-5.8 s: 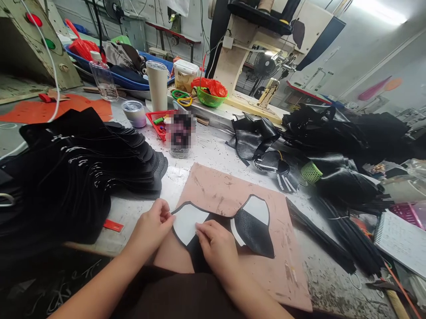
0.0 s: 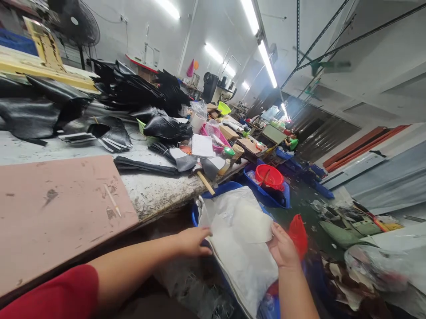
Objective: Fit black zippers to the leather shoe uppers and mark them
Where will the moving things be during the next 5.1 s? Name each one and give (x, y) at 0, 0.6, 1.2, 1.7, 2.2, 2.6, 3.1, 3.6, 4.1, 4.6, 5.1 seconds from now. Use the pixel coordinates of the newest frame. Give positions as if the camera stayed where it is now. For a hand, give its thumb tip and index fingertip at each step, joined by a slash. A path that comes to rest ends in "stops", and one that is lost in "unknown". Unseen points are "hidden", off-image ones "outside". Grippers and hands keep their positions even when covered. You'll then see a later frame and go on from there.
left hand: (208, 254)/(213, 236) outside unknown

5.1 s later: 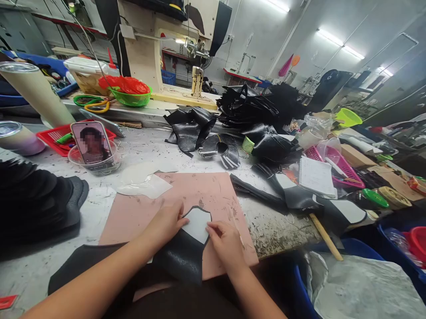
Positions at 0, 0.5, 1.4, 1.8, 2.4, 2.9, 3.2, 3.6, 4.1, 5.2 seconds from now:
backing sheet of white patches: (143, 183) (143, 183) (134, 188) (139, 197) (137, 193) stops
black leather shoe upper: (146, 261) (152, 255) (154, 257) (154, 257) (154, 257) (154, 257) (153, 271) (156, 265) (156, 265) (160, 248)
white reinforcement patch: (197, 223) (195, 224) (174, 245) (174, 245) (174, 245) (174, 245) (174, 245) (174, 245) (174, 245) (183, 237)
white reinforcement patch: hidden hidden hidden (156, 189) (127, 226) (96, 303) (108, 279) (89, 302) (109, 270) (103, 270)
left hand: (184, 219)/(179, 216) (183, 219)/(177, 218) (147, 211)/(149, 213) (138, 202)/(138, 204) (98, 209)/(113, 207) (65, 306)/(75, 298) outside/(115, 289) (56, 316)/(55, 309) (88, 274)/(75, 281) (84, 273)/(91, 268)
right hand: (209, 227)/(204, 225) (208, 226)/(199, 226) (157, 178)/(160, 173) (157, 168)/(159, 162) (146, 208)/(144, 210) (95, 270)/(105, 269) (119, 255)/(125, 256) (113, 259)/(116, 250) (125, 261)/(125, 255) (126, 291)/(127, 256)

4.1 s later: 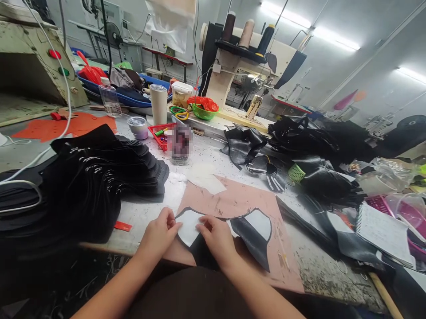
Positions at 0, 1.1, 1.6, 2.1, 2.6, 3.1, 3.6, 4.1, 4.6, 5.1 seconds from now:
backing sheet of white patches: (205, 181) (205, 181) (205, 181) (205, 181) (188, 176) (196, 182) (195, 183) (205, 182) stops
black leather shoe upper: (230, 230) (229, 224) (273, 181) (315, 187) (313, 193) stops
white reinforcement patch: (260, 223) (267, 218) hidden hidden hidden hidden hidden hidden hidden hidden
white reinforcement patch: (189, 226) (191, 223) (251, 184) hidden hidden hidden hidden hidden hidden hidden
white reinforcement patch: hidden hidden hidden hidden hidden hidden hidden (199, 170) (235, 170) (252, 198)
right hand: (199, 225)/(198, 221) (203, 245)/(205, 220) (296, 194)/(283, 185) (311, 190)/(307, 181) (194, 175)/(192, 175) (194, 169)/(188, 166) (186, 175)/(188, 169) (200, 162)/(201, 160) (242, 164)/(243, 166) (257, 190)/(253, 186)

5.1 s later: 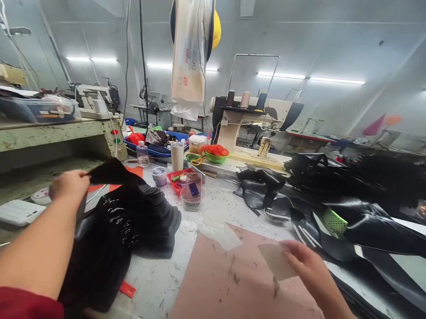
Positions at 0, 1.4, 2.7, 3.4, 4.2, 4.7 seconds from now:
black leather shoe upper: (103, 182) outside outside (238, 287) stops
white reinforcement patch: (278, 261) (262, 316) (253, 306) (264, 292) (276, 276) (276, 276)
white reinforcement patch: hidden hidden hidden hidden (221, 217) (225, 188)
left hand: (96, 171)/(91, 171) (231, 296)/(229, 292) (211, 306)/(214, 312) (224, 239)/(221, 236) (214, 240)/(219, 239) (215, 211)/(216, 215)
right hand: (282, 251)/(278, 243) (269, 307)/(266, 301) outside/(255, 296) (223, 214)/(224, 209) (222, 208)/(221, 204) (244, 191)/(240, 191)

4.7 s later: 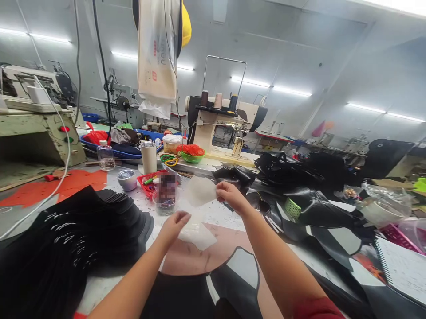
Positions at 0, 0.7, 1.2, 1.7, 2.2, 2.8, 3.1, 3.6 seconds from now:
backing sheet of white patches: (196, 235) (197, 226) (195, 234) stops
black leather shoe upper: (212, 289) (212, 289) (212, 289) (214, 312) (228, 297) stops
white reinforcement patch: (199, 191) (233, 235) (238, 255) (211, 288) outside outside stops
left hand: (189, 215)/(191, 219) (182, 220)/(183, 223) (186, 220)/(183, 221) outside outside outside outside outside
right hand: (217, 192)/(214, 192) (258, 237)/(257, 241) (247, 263)/(250, 261) unknown

